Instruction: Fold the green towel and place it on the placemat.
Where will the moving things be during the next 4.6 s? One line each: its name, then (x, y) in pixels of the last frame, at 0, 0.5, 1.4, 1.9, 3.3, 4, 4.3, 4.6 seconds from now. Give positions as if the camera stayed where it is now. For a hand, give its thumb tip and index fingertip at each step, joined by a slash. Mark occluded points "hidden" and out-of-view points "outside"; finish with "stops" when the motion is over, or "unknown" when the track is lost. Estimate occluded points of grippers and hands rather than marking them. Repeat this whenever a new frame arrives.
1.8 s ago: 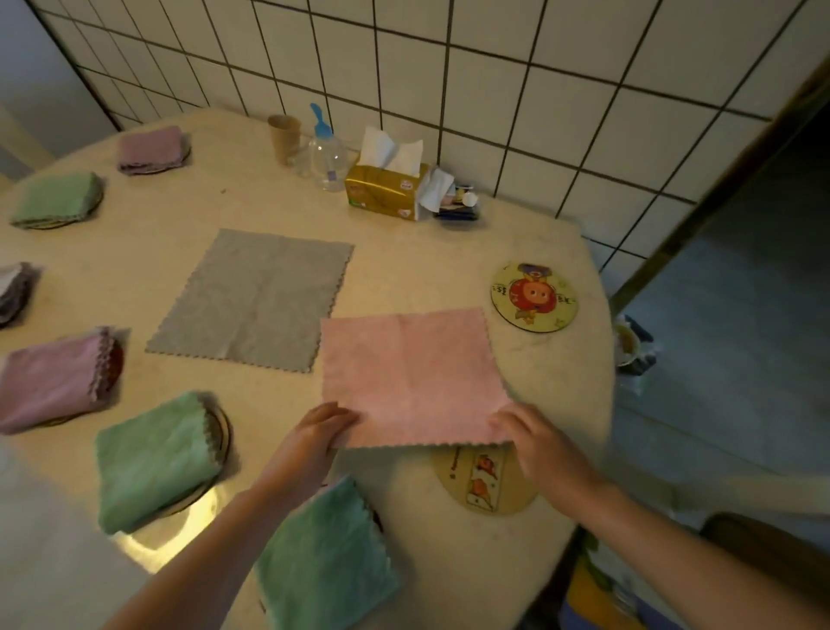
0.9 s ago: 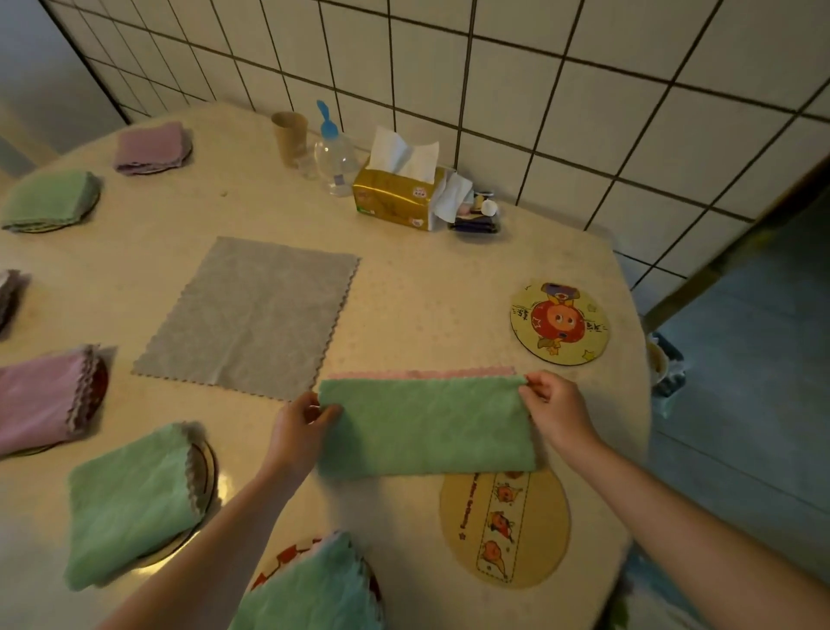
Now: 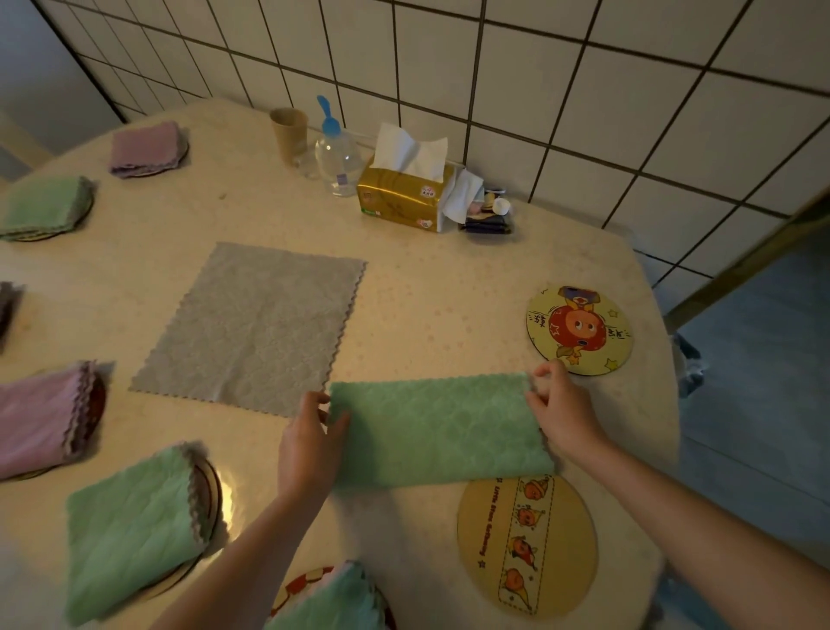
green towel with pink reverse: (438, 430) (435, 431) (447, 505) (457, 505) (403, 473) (415, 460) (475, 471) (530, 537)
left hand: (342, 411)/(328, 394) (413, 540)/(423, 494) (474, 618)/(469, 575) (471, 613)/(477, 569) (348, 482)/(320, 456) (364, 478)/(356, 464) (429, 482)/(419, 484) (484, 570)/(472, 570)
right hand: (527, 387)/(535, 377) (578, 543)/(523, 482) (525, 608)/(510, 591) (533, 499)/(474, 484) (427, 454)/(456, 438) (436, 447)/(453, 436) (508, 441)/(514, 412) (561, 506)/(566, 471)

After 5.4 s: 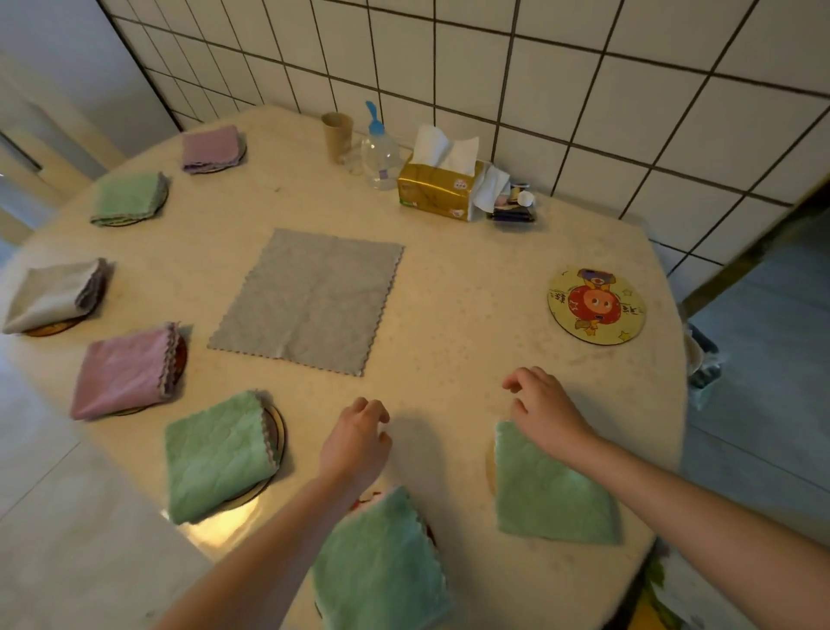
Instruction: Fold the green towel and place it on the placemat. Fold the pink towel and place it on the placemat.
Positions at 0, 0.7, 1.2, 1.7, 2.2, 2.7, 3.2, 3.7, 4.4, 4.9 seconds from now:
pink towel with grey reverse: (313, 300) (298, 291) (302, 276) (309, 324) (326, 312) (344, 316) (346, 312) (333, 302) (341, 313) (329, 356)
left hand: (384, 428)/(388, 411) (264, 361)/(285, 346) (245, 333)/(260, 322) (222, 358)/(241, 358) (258, 280)/(257, 287) (285, 267)/(283, 277) (283, 260)/(282, 266) (277, 348)/(297, 326) (315, 368)/(330, 325) (301, 415)/(329, 409)
right hand: (517, 396)/(504, 383) (363, 390)/(350, 373) (348, 313)/(348, 310) (358, 397)/(352, 387) (394, 309)/(396, 323) (417, 307)/(415, 319) (418, 293)/(418, 304) (380, 373)/(362, 344) (372, 384)/(357, 363) (348, 390)/(336, 367)

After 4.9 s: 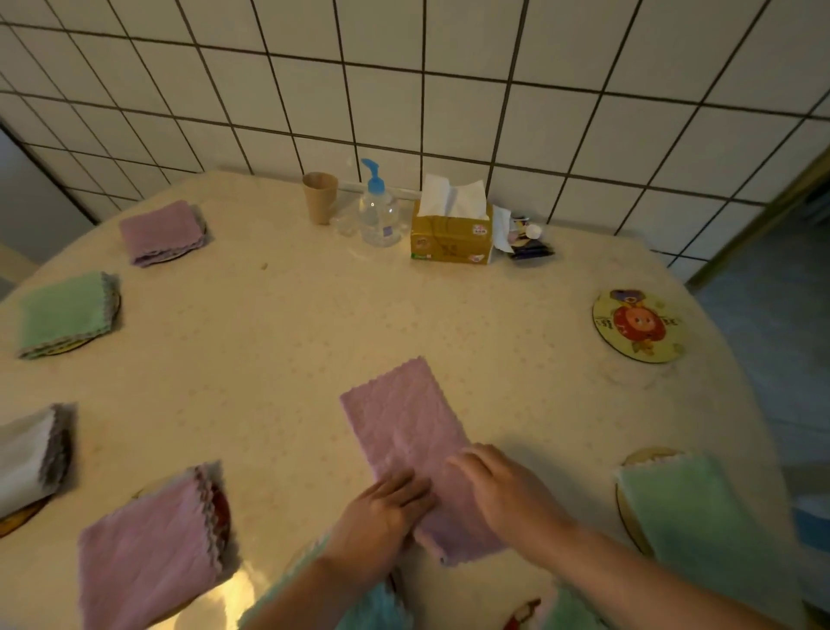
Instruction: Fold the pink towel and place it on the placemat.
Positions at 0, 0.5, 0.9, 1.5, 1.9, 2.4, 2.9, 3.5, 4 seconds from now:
pink towel with grey reverse: (425, 457) (403, 423) (397, 413) (396, 413) (402, 421) (464, 412) (695, 443) (709, 325) (667, 313)
left hand: (420, 541)/(439, 519) (398, 457)/(402, 480) (368, 409)/(373, 424) (362, 438)/(340, 436) (366, 439)/(358, 435) (431, 439)/(438, 419) (625, 445)/(612, 443) (675, 360)/(661, 358) (652, 345)/(642, 345)
right hand: (472, 496)/(448, 471) (465, 471)/(448, 450) (439, 410)/(456, 423) (435, 399)/(442, 387) (418, 412)/(457, 402) (503, 431)/(505, 420) (717, 438)/(708, 418) (706, 295)/(700, 286) (660, 287)/(658, 280)

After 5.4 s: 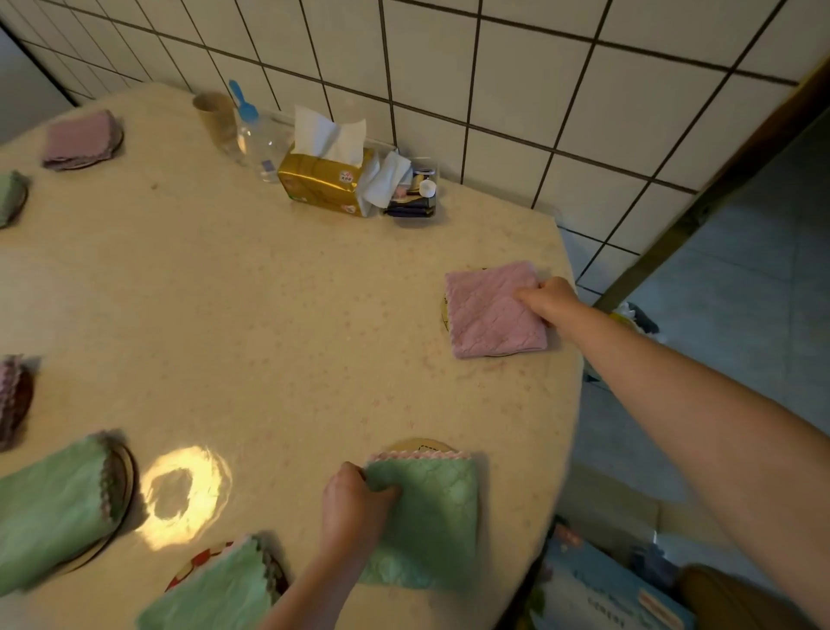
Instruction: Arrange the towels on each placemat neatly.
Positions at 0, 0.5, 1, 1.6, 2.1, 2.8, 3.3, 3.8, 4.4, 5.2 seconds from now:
green towel with pink reverse: (421, 520) (433, 511) (429, 509) (433, 503) (449, 487) stops
pink towel with grey reverse: (495, 310) (484, 298) (490, 310) stops
folded green towel: (214, 592) (214, 592) (214, 592) (214, 592) (214, 592) outside outside outside (219, 618) (248, 611)
folded green towel: (52, 512) (52, 512) (52, 512) (52, 512) (52, 512) (54, 505) (41, 511) (30, 518) (58, 514) (53, 513)
left hand: (392, 487)/(368, 485) (430, 470)/(419, 458) (414, 470)/(401, 457) (420, 458)/(405, 433) (285, 464)/(280, 445) (15, 548)/outside (28, 518)/outside (3, 515)/(26, 496) (33, 508)/(56, 485) outside/(1, 463)
right hand: (511, 288)/(528, 295) (505, 291)/(502, 288) (515, 304)/(525, 287) (527, 317)/(540, 296) (446, 407)/(444, 383) (235, 596)/(273, 569) (200, 604)/(230, 597) (173, 605)/(189, 599) outside/(255, 616) (213, 623)/(237, 582)

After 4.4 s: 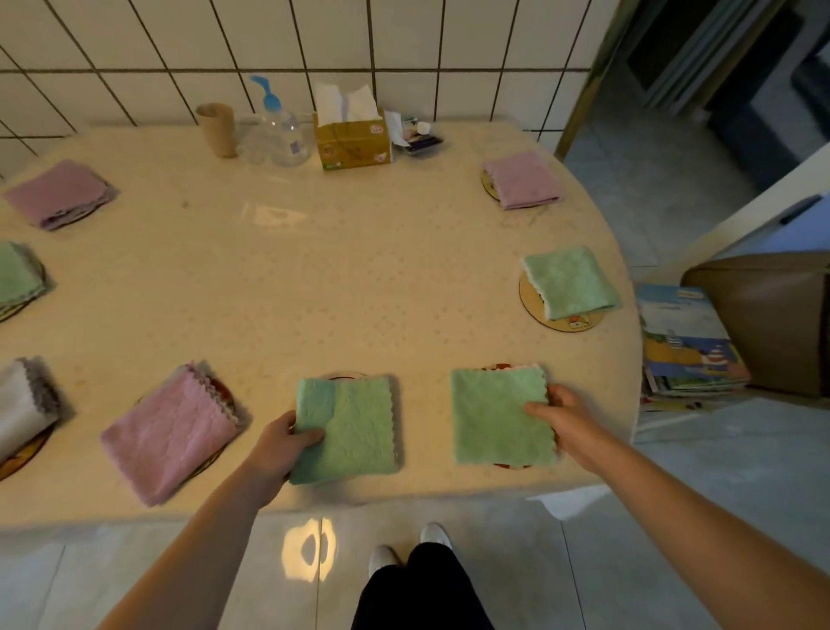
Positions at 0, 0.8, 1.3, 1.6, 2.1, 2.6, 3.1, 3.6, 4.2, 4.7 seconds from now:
folded pink towel: (170, 433) (170, 433) (170, 433) (167, 433) (171, 433) (166, 434) (168, 429) (183, 430) (195, 418) (195, 418)
folded grey towel: (25, 408) (25, 408) (25, 408) (25, 408) (16, 420) (9, 418) (7, 435) (14, 433) (24, 422) (24, 422)
left hand: (321, 435)/(321, 417) (263, 434)/(260, 430) (101, 436)/(103, 437) outside outside outside outside outside outside outside
right hand: (525, 408)/(528, 392) (522, 390)/(515, 367) (254, 390)/(248, 376) (204, 414)/(219, 405) (192, 405)/(204, 407) (167, 413)/(185, 409) (175, 431)/(182, 418) (193, 434)/(216, 411) (188, 361)/(192, 348) (31, 293)/(40, 286)

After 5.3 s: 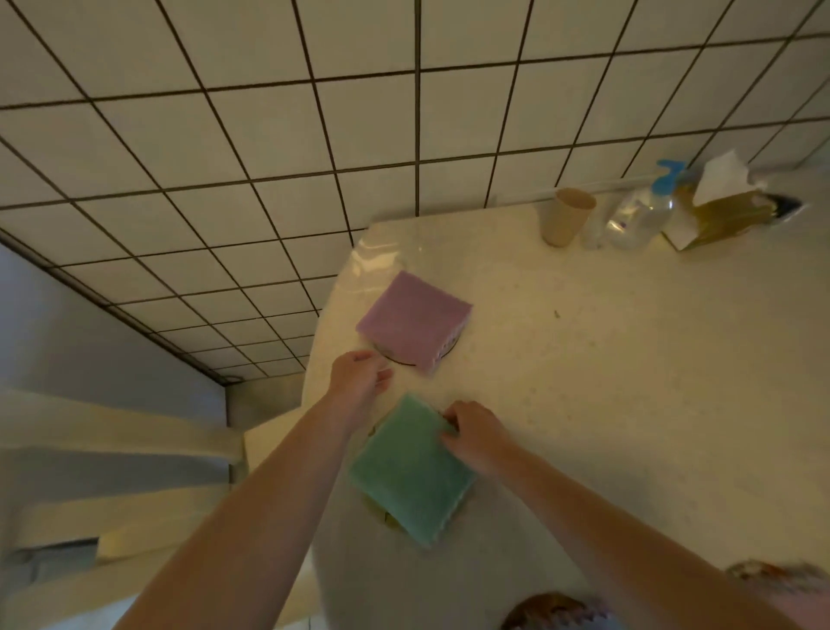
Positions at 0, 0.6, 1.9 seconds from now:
left hand: (386, 365)/(383, 360) (411, 330)/(405, 325) (390, 327)/(373, 322)
right hand: (441, 431)/(447, 421) (418, 439)/(436, 428) (429, 445)/(441, 424)

